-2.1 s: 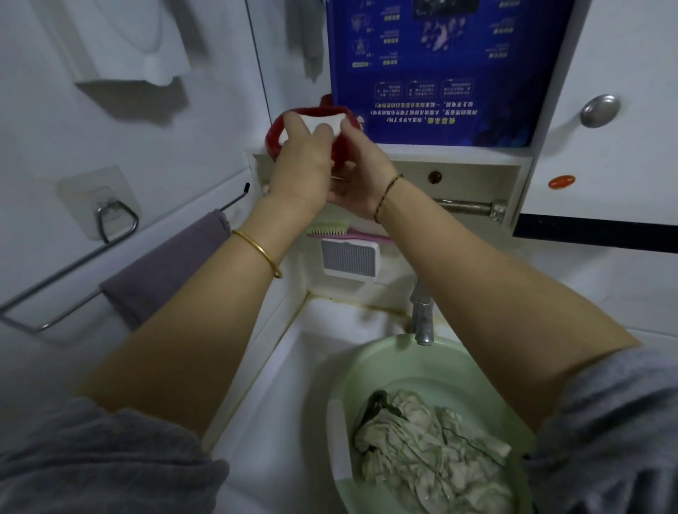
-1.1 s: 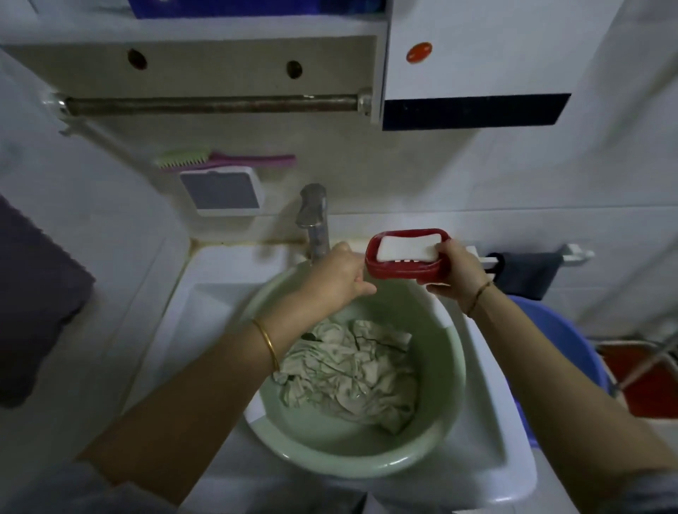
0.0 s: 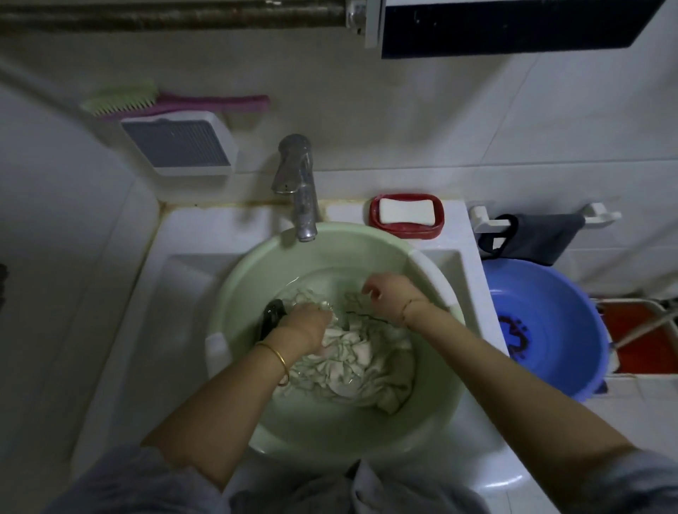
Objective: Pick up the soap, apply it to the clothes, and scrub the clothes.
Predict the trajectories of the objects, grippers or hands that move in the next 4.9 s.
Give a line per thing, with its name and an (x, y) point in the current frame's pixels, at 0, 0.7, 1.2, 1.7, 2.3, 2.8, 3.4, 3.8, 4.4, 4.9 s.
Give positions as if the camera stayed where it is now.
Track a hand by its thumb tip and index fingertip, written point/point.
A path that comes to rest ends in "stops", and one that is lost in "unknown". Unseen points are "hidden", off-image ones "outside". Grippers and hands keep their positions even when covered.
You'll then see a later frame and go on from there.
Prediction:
cream patterned garment: (347, 353) (347, 341) (344, 361) (311, 357) (334, 321) (283, 344) (298, 360) (314, 354) (281, 350) (285, 338)
left hand: (331, 346)/(326, 319) (321, 347)/(320, 317) (314, 291)/(312, 300) (286, 287)/(286, 298) (324, 324)/(317, 302) (318, 259)/(316, 259) (313, 253)/(321, 239) (301, 338)/(307, 339) (307, 282)/(300, 283) (306, 278)/(304, 260)
right hand: (369, 298)/(362, 289) (373, 276)/(361, 277) (382, 310)/(381, 317) (332, 343)/(323, 317) (374, 238)/(356, 235) (356, 308)/(366, 308) (336, 303)/(322, 300) (341, 258)/(312, 273) (345, 302)/(351, 260) (372, 277)/(360, 259)

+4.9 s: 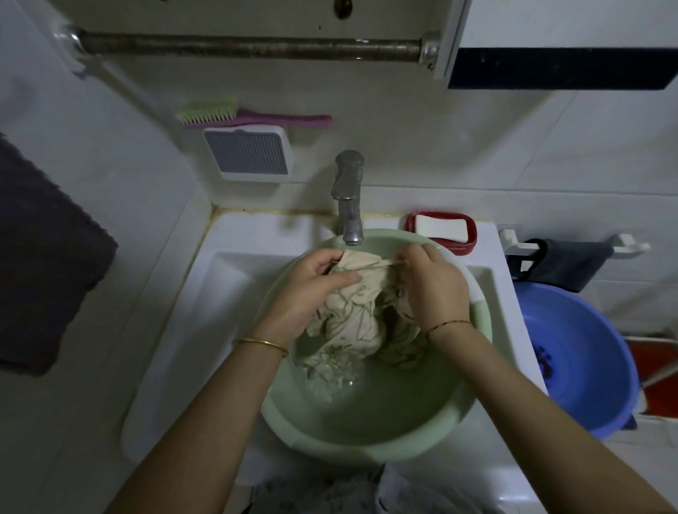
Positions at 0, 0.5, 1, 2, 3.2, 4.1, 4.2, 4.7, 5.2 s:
white soap bar: (442, 228) (442, 228) (436, 225) (425, 235) hidden (354, 302) (350, 299) (334, 294) (376, 324)
cream patterned garment: (358, 313) (379, 330) (389, 314) (368, 330) (352, 333) (364, 351) (367, 347) (375, 318) (368, 321)
left hand: (356, 276)/(357, 259) (377, 275)/(374, 272) (378, 281)/(377, 263) (357, 304)/(350, 302) (334, 281)/(337, 277) (328, 271)/(368, 274) (319, 266)/(359, 270) (309, 261)/(348, 256) (367, 283)/(385, 281)
right hand: (414, 281)/(404, 263) (403, 305)/(407, 302) (434, 233)/(430, 217) (431, 245)/(421, 226) (409, 326)/(416, 308) (367, 298)/(352, 284) (392, 300)/(369, 282) (404, 299)/(395, 292) (374, 264)/(369, 267)

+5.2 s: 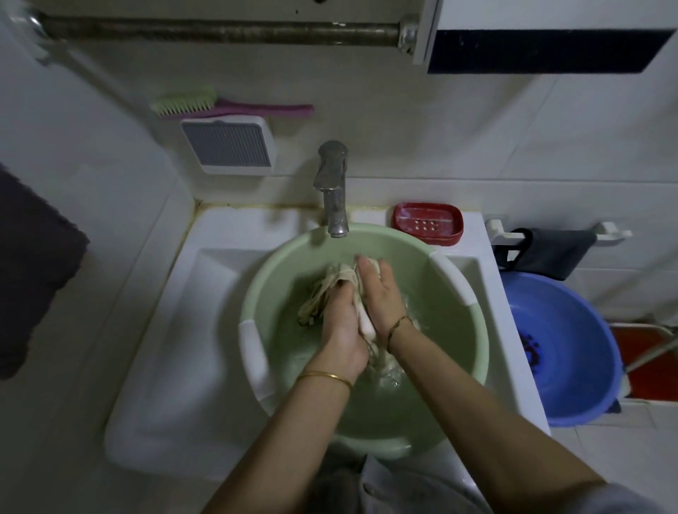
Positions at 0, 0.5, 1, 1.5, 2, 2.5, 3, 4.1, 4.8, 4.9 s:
white soap bar: (363, 316) (368, 330) (372, 344) hidden hidden hidden (357, 308) (365, 303) (369, 306) (357, 295)
cream patterned garment: (355, 313) (364, 297) (359, 300) (355, 303) (370, 314) (386, 312) (386, 331) (383, 328) (383, 327) (396, 313)
left hand: (354, 275)/(371, 272) (350, 256)/(375, 258) (366, 275)/(372, 278) (401, 293)/(396, 263) (353, 261)/(365, 255) (343, 271)/(364, 275) (352, 277)/(368, 268) (360, 274)/(371, 263) (368, 277)/(382, 270) (356, 272)/(366, 264)
right hand: (360, 255)/(355, 259) (358, 274)/(356, 274) (381, 269)/(375, 275) (393, 285)/(375, 278) (368, 271)/(360, 267) (345, 280)/(346, 285) (357, 260)/(358, 267) (368, 264)/(368, 261) (371, 260)/(376, 247) (363, 282)/(365, 270)

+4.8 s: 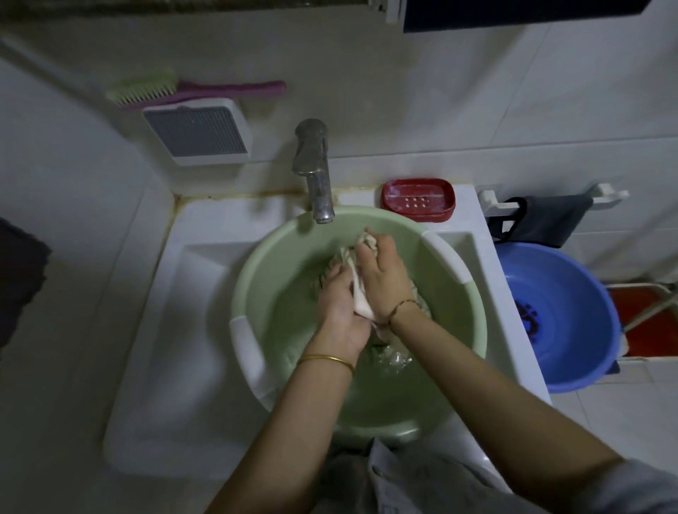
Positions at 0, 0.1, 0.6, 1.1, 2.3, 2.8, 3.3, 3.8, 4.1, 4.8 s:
white soap bar: (360, 293) (347, 282) (352, 289) (358, 295) (370, 277) (363, 281) (356, 283) (363, 270) (367, 263) (391, 258)
cream patterned garment: (376, 313) (388, 298) (391, 297) (381, 315) (384, 308) (383, 316) (391, 309) (398, 294) (386, 310) (394, 313)
left hand: (357, 263)/(371, 255) (345, 259)/(354, 249) (346, 258)/(364, 256) (357, 264)/(371, 255) (359, 264)/(372, 260) (358, 252)/(374, 252) (356, 257)/(370, 257) (356, 249)/(372, 255) (370, 266)/(378, 261) (351, 211)/(361, 236)
right hand: (359, 245)/(363, 231) (352, 269)/(354, 255) (340, 272)/(337, 249) (355, 244)/(350, 240) (366, 227)/(367, 236) (363, 229)/(360, 230) (357, 242)/(350, 233) (350, 260)/(348, 241) (377, 238)/(379, 240) (390, 231)/(391, 244)

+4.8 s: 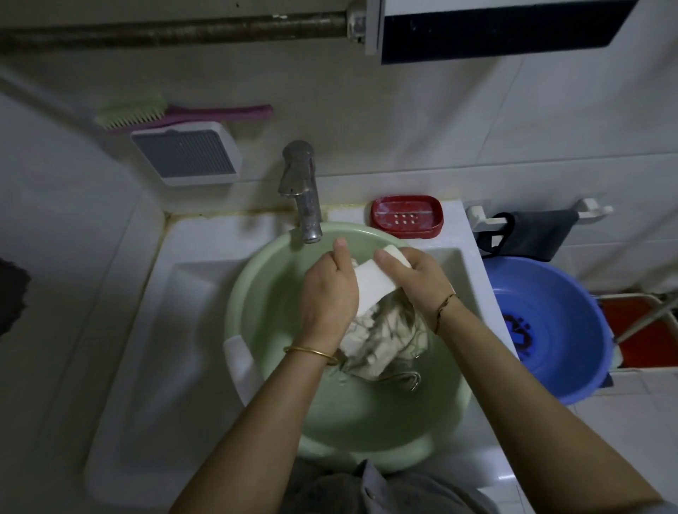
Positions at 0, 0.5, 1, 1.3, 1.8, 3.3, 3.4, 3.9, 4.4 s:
white soap bar: (378, 278) (411, 213) stops
cream patterned garment: (381, 334) (373, 325) (370, 320) (369, 326) (362, 347) (388, 321) (388, 319) (394, 348) (387, 345)
left hand: (337, 232)/(348, 255) (356, 227)/(347, 266) (370, 255)/(367, 262) (369, 252)/(367, 249) (317, 232)/(352, 264) (337, 302)/(322, 286) (343, 296)/(318, 285) (348, 262)/(378, 263) (355, 267)/(376, 269)
right hand: (376, 251)/(377, 264) (440, 200)/(433, 217) (429, 211)/(424, 208) (355, 254)/(342, 263) (320, 274)/(332, 283) (395, 253)/(411, 247) (396, 241)/(407, 241) (333, 266)/(349, 285) (351, 263)/(350, 277)

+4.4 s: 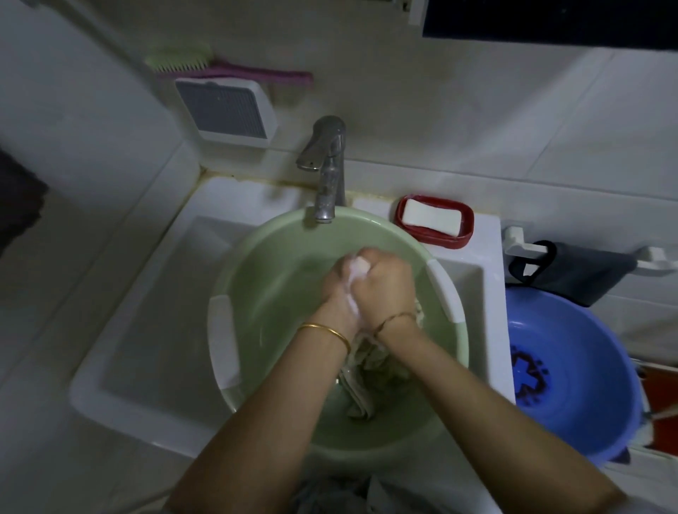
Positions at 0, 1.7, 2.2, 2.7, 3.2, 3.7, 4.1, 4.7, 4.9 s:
cream patterned garment: (371, 344) (372, 346) (369, 347) (366, 317) (365, 323) (371, 313) (374, 342) (374, 347) (371, 334)
left hand: (360, 258)/(380, 264) (347, 254)/(367, 260) (351, 256)/(390, 271) (366, 195)/(360, 214) (349, 236)/(347, 244) (352, 277)/(343, 279) (369, 235)/(399, 266) (377, 266)/(394, 280) (360, 239)/(374, 260)
right hand: (354, 252)/(351, 266) (337, 245)/(338, 271) (341, 246)/(340, 279) (352, 245)/(353, 244) (342, 267)/(340, 241) (414, 230)/(410, 225) (354, 229)/(366, 258) (363, 244)/(368, 271) (352, 253)/(343, 253)

